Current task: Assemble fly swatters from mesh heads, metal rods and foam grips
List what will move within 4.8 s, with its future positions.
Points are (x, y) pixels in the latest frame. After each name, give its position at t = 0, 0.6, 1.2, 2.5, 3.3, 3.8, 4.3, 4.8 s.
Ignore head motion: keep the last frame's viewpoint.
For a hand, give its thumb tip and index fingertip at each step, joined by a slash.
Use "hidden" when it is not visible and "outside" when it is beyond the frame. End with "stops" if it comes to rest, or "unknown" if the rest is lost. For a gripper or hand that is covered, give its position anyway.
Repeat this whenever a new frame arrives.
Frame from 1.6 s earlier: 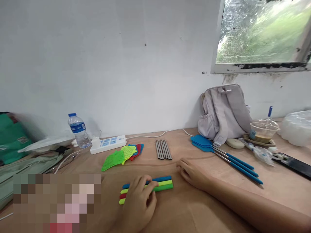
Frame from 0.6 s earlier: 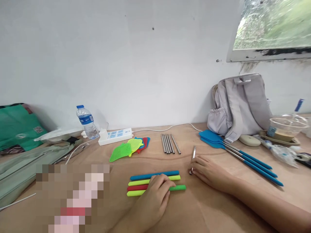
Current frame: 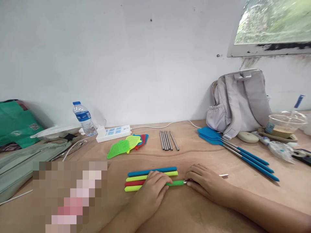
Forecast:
green foam grip: (175, 183) (176, 177) (177, 184) (181, 189) (171, 182) (175, 182) (185, 153) (219, 167)
metal rod: (206, 179) (203, 174) (203, 177) (195, 186) hidden hidden (207, 186) (189, 169)
green mesh swatter head: (119, 149) (119, 149) (119, 149) (119, 149) (119, 149) (118, 148) (136, 155) (152, 170)
left hand: (167, 185)/(173, 188) (166, 182)/(173, 183) (166, 187)/(174, 188) (174, 192)/(176, 193) (123, 159)/(128, 157) (125, 160)/(127, 154) (131, 156)/(131, 147) (151, 167)/(142, 156)
right hand: (188, 182)/(186, 183) (192, 177)/(185, 176) (193, 182)/(190, 176) (196, 187)/(193, 183) (184, 189)/(176, 187) (187, 187)/(185, 191) (194, 161)/(193, 173) (202, 168)/(202, 166)

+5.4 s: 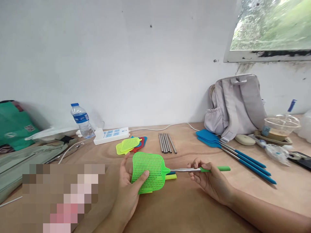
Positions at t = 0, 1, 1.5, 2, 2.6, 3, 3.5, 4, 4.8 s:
green foam grip: (218, 169) (223, 178) (227, 177) (246, 183) (250, 170) stops
metal rod: (185, 170) (192, 181) (189, 175) (220, 166) (224, 153) stops
green mesh swatter head: (149, 172) (152, 184) (146, 176) (183, 145) (202, 139) stops
metal rod: (173, 143) (173, 143) (173, 143) (173, 143) (173, 143) (171, 143) (181, 151) (187, 165) (197, 171)
left hand: (149, 169)/(134, 155) (155, 185)/(156, 180) (148, 174)/(146, 173) (124, 167)/(124, 161) (132, 172)/(132, 174) (161, 192)/(168, 187) (172, 189)/(178, 180) (164, 186)/(172, 179) (167, 185)/(174, 183)
right hand: (200, 166)/(199, 168) (204, 174)/(197, 179) (217, 176)/(213, 177) (256, 200)/(241, 182) (204, 166)/(196, 161) (179, 153)/(174, 154) (189, 166)/(183, 167) (194, 187)/(182, 184) (186, 178)/(185, 178)

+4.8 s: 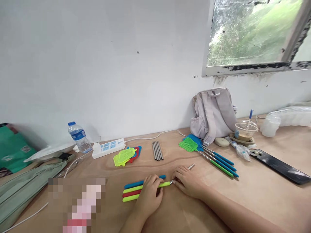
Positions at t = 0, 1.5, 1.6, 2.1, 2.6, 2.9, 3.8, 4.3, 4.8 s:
yellow foam grip: (163, 184) (166, 187) (161, 182) (167, 191) (164, 184) (166, 170) (193, 146) (204, 154) (200, 156)
metal rod: (183, 174) (184, 182) (178, 182) (177, 185) (176, 188) (179, 183) (187, 170) (187, 161) (185, 166)
yellow mesh swatter head: (125, 155) (125, 155) (125, 155) (125, 155) (125, 155) (125, 155) (133, 152) (164, 188) (168, 193)
left hand: (159, 189)/(166, 187) (170, 197)/(172, 191) (168, 192)/(169, 189) (175, 200)/(170, 200) (172, 198)/(172, 193) (148, 172)/(149, 164) (128, 154)/(131, 152) (158, 182)/(154, 180) (163, 186)/(161, 182)
right hand: (175, 182)/(174, 182) (179, 193)/(174, 193) (180, 187)/(180, 190) unknown

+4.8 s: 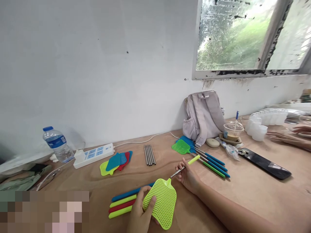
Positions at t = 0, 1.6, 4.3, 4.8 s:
yellow foam grip: (193, 160) (196, 170) (200, 184) (219, 164)
metal rod: (178, 171) (182, 188) (183, 195) (202, 153)
yellow mesh swatter head: (161, 203) hidden hidden (183, 142)
right hand: (182, 158)/(182, 169) (182, 173)/(183, 183) (201, 186)/(198, 185) (220, 169)/(219, 167)

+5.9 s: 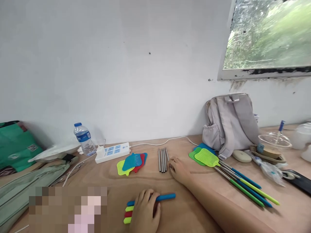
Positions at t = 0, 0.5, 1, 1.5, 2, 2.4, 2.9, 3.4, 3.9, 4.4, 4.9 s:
blue foam grip: (165, 197) (166, 198) (166, 200) (166, 198) (167, 197) (169, 200) stops
metal rod: (168, 159) (186, 182) (194, 193) (194, 191) (196, 194) (196, 195) (187, 196) (187, 199) (193, 197) (193, 197) (187, 194)
left hand: (156, 204)/(161, 197) (157, 200)/(161, 199) (157, 201)/(161, 201) (158, 201)/(162, 200) (159, 200)/(163, 199) (160, 203)/(164, 200) (159, 203)/(162, 204) (159, 203)/(164, 204) (159, 202)/(164, 203) (162, 203)/(164, 202) (159, 203)/(160, 211)
right hand: (173, 169)/(168, 169) (186, 194)/(178, 196) (183, 197)/(176, 196) (182, 196)/(177, 195) (182, 197)/(176, 198) (188, 202)/(183, 196) (185, 200)/(185, 201) (183, 211)/(182, 199) (181, 205)/(179, 200) (180, 203)/(177, 198) (185, 198)/(184, 198)

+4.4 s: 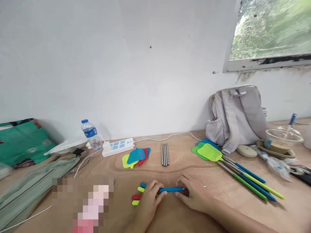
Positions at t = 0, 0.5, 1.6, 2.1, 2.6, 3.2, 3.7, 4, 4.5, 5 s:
blue foam grip: (171, 190) (171, 190) (181, 176) (205, 154) (210, 166) (217, 182) (218, 184) (214, 184) stops
metal rod: (193, 188) (188, 186) hidden (205, 180) (198, 181) (191, 182) (193, 188) (191, 189) (195, 192) (189, 188)
blue mesh swatter head: (136, 155) (136, 155) (139, 154) (137, 156) (160, 191) (162, 193) (161, 195) (161, 197) (164, 201) (158, 194)
left hand: (165, 193)/(166, 193) (161, 193)/(162, 200) (139, 164)/(141, 153) (134, 163)/(138, 156) (158, 185)/(154, 175) (160, 186)/(156, 174) unknown
right hand: (182, 193)/(179, 189) (186, 189)/(186, 189) (187, 183)/(186, 186) (201, 162)/(201, 168) unknown

